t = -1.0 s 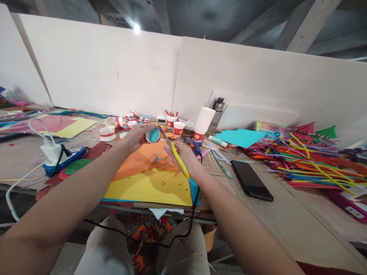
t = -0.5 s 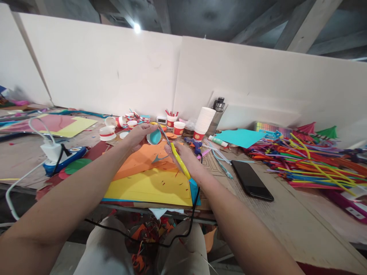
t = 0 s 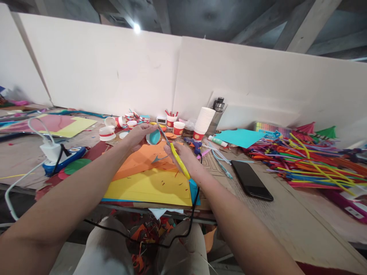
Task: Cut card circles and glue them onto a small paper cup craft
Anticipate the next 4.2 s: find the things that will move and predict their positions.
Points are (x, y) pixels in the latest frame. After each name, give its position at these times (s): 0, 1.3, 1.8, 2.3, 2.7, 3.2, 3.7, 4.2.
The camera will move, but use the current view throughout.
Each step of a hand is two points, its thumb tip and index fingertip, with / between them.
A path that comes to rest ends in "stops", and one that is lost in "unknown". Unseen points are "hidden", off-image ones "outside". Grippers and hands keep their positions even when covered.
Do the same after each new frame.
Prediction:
yellow-handled scissors: (173, 147) (179, 152) (177, 143) stops
small paper cup with teal card circle: (154, 137) (157, 141) (156, 145) (155, 144) (155, 140) (165, 149) (170, 145) (169, 142)
teal card offcut: (157, 159) (157, 159) (166, 159) (172, 145) (165, 207) (144, 238) hidden hidden
left hand: (160, 126)/(157, 133) (162, 131)/(158, 139) (162, 136)/(159, 140) (161, 134)/(157, 139) (158, 131)/(157, 137) (168, 138)/(167, 145) (164, 133)/(172, 143) (165, 134)/(169, 141)
right hand: (163, 147)/(170, 155) (182, 155)/(182, 150) (166, 163)/(167, 157) (178, 140)/(177, 144) (165, 150)/(163, 159) (162, 159)/(167, 141) (166, 151)/(172, 137) (166, 152)/(175, 133)

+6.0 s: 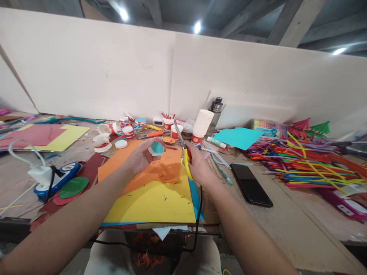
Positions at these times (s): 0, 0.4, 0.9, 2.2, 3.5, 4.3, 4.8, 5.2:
yellow-handled scissors: (185, 151) (180, 156) (176, 160) (178, 158) (175, 160) stops
right hand: (184, 158)/(180, 142) (174, 159)/(174, 153) (171, 162)/(172, 156) (173, 161)/(173, 158) (170, 164)/(173, 155) stops

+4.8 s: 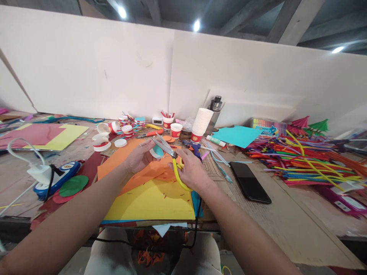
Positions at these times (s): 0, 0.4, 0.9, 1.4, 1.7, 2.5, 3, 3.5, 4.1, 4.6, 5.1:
yellow-handled scissors: (174, 158) (174, 158) (174, 159) (174, 159) (175, 159) (183, 151) (190, 151) (188, 152) (189, 150) (184, 151) (176, 157)
small paper cup with teal card circle: (157, 151) (157, 151) (157, 152) (157, 152) (157, 152) (166, 160) (168, 153) (167, 155) (165, 152) (164, 151) (160, 149)
left hand: (156, 141)/(161, 142) (156, 142)/(162, 141) (155, 142)/(161, 141) (156, 142)/(161, 142) (156, 141)/(161, 144) (169, 152)/(169, 154) (164, 145)/(170, 148) (166, 148)/(170, 148) (163, 145)/(165, 145) (160, 143)/(163, 144) (156, 140)/(160, 140)
right hand: (168, 164)/(173, 153) (168, 164)/(173, 153) (168, 164)/(172, 152) (168, 164)/(173, 154) (168, 163)/(172, 155) (169, 160)/(174, 146) (173, 155)/(180, 146) (171, 157)/(179, 147) (175, 152)/(180, 146) (174, 154)/(176, 145) (168, 163)/(172, 150)

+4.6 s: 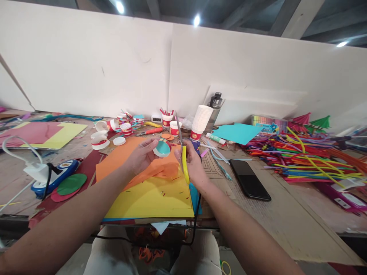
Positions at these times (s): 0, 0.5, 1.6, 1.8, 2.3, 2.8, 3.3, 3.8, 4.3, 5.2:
yellow-handled scissors: (183, 148) (175, 155) stops
small paper cup with teal card circle: (162, 149) (159, 147) (157, 149) stops
right hand: (173, 151)/(175, 143) (167, 160)/(171, 148) (167, 160)/(171, 150) (166, 161)/(171, 150) stops

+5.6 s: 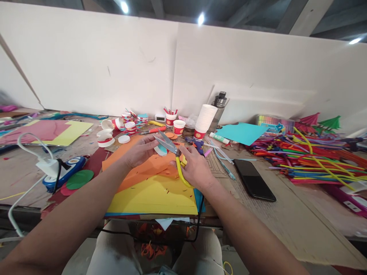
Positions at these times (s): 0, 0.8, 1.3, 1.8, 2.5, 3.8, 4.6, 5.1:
yellow-handled scissors: (178, 155) (184, 152) (178, 155) (178, 155) (177, 155) (176, 156) (178, 155) (184, 148)
small paper cup with teal card circle: (161, 149) (159, 146) (160, 147) (162, 149) (163, 151) (162, 152) (162, 151) (167, 157)
left hand: (159, 141)/(163, 142) (158, 137)/(161, 139) (159, 139)/(162, 140) (162, 143)/(163, 142) (163, 145)/(166, 144) (164, 148)/(166, 146) (163, 146)/(166, 147) (173, 152)/(170, 152)
right hand: (170, 161)/(177, 151) (175, 154)/(179, 147) (172, 161)/(176, 150) (171, 161)/(177, 151) (170, 162)/(176, 152) (169, 163)/(175, 152) (170, 160)/(175, 152) (171, 155)/(176, 142)

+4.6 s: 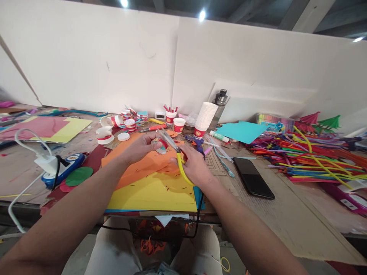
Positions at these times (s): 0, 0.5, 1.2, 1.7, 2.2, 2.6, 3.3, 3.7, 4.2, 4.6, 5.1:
yellow-handled scissors: (178, 153) (184, 146) (187, 147) (190, 145) (181, 150) (185, 149) (180, 151) (179, 152) stops
small paper cup with teal card circle: (162, 148) (167, 154) (170, 150) (166, 144) (161, 140) (170, 153) (163, 141) (161, 141) (163, 146) stops
left hand: (163, 144)/(166, 144) (173, 150)/(170, 150) (168, 144)/(172, 142) (161, 137)/(164, 135) (159, 133)/(161, 132) (173, 149)/(174, 148) (160, 134)/(163, 135) (158, 132)/(161, 135) (160, 137)/(166, 138) stops
right hand: (170, 157)/(175, 150) (171, 153)/(176, 140) (174, 153)/(177, 143) (179, 147)/(181, 139) (173, 154)/(177, 144) (174, 153)/(178, 142) (171, 155)/(175, 145) (171, 156)/(176, 146) stops

